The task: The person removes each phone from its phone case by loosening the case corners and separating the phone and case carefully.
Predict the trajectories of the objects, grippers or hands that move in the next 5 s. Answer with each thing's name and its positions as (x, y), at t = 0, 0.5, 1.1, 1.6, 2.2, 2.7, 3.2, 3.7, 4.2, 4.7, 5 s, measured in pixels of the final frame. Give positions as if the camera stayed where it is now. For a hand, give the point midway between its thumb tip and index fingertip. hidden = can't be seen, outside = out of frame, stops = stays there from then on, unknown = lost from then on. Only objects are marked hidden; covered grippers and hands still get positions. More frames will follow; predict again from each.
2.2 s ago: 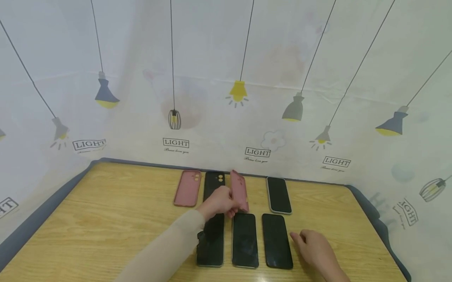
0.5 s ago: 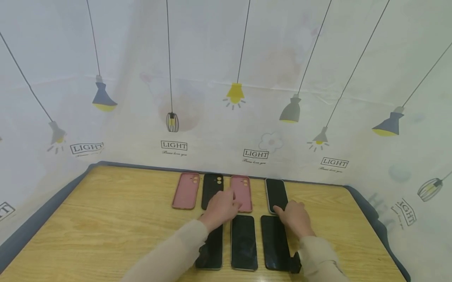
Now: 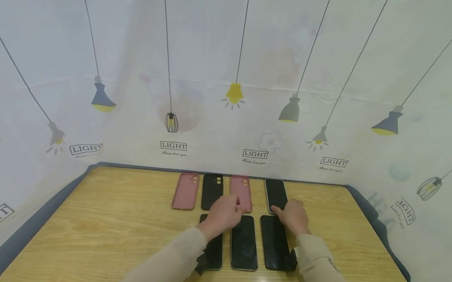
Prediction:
black-screen smartphone: (276, 195) (276, 195) (271, 190) (270, 190) (264, 201) (257, 208) (253, 213) (260, 225) (262, 228) (260, 229) (258, 230)
light blue phone case: (276, 195) (276, 195) (272, 190) (270, 190) (264, 201) (257, 208) (253, 213) (260, 225) (262, 228) (260, 229) (258, 230)
left hand: (242, 205) (244, 206) (238, 202) (235, 203) (240, 213) (249, 222) (247, 228) (248, 240) stops
right hand: (281, 204) (281, 202) (276, 195) (276, 197) (268, 210) (260, 220) (256, 224) (266, 216) (270, 208) stops

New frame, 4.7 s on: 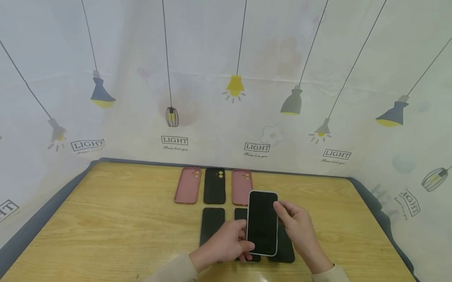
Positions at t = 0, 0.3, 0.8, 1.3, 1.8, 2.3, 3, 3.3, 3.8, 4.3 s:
black-screen smartphone: (262, 222) (261, 223) (258, 223) (258, 222) (259, 223) (260, 223) (256, 213) stops
light blue phone case: (262, 222) (261, 223) (258, 223) (258, 222) (259, 223) (260, 223) (256, 213) stops
left hand: (254, 235) (253, 235) (251, 234) (250, 234) (250, 234) (250, 235) (246, 224) stops
right hand: (271, 200) (270, 201) (268, 201) (269, 200) (270, 201) (273, 202) (270, 202) (266, 213) (261, 227) (261, 224)

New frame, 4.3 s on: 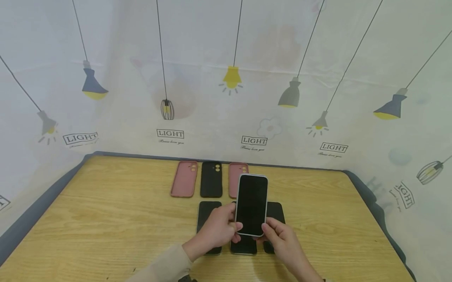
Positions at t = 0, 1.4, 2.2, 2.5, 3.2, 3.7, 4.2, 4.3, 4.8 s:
black-screen smartphone: (251, 204) (255, 205) (252, 203) (252, 203) (253, 205) (254, 204) (257, 202) (259, 202) (272, 206)
light blue phone case: (251, 204) (255, 205) (252, 203) (252, 203) (253, 205) (253, 204) (243, 201) (243, 201) (250, 197)
right hand: (257, 218) (261, 215) (262, 220) (262, 229) (258, 229) (261, 229) (263, 226) (265, 225) (280, 228)

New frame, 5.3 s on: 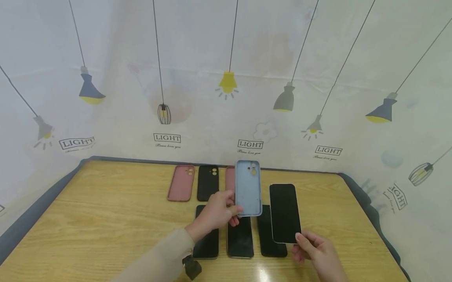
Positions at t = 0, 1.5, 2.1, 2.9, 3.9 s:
black-screen smartphone: (285, 213) (303, 233) stops
light blue phone case: (248, 188) (259, 179) (260, 179) (262, 180) hidden
left hand: (242, 203) (253, 192) (254, 193) (256, 195) unknown
right hand: (292, 232) (311, 249) (314, 254) (318, 253) unknown

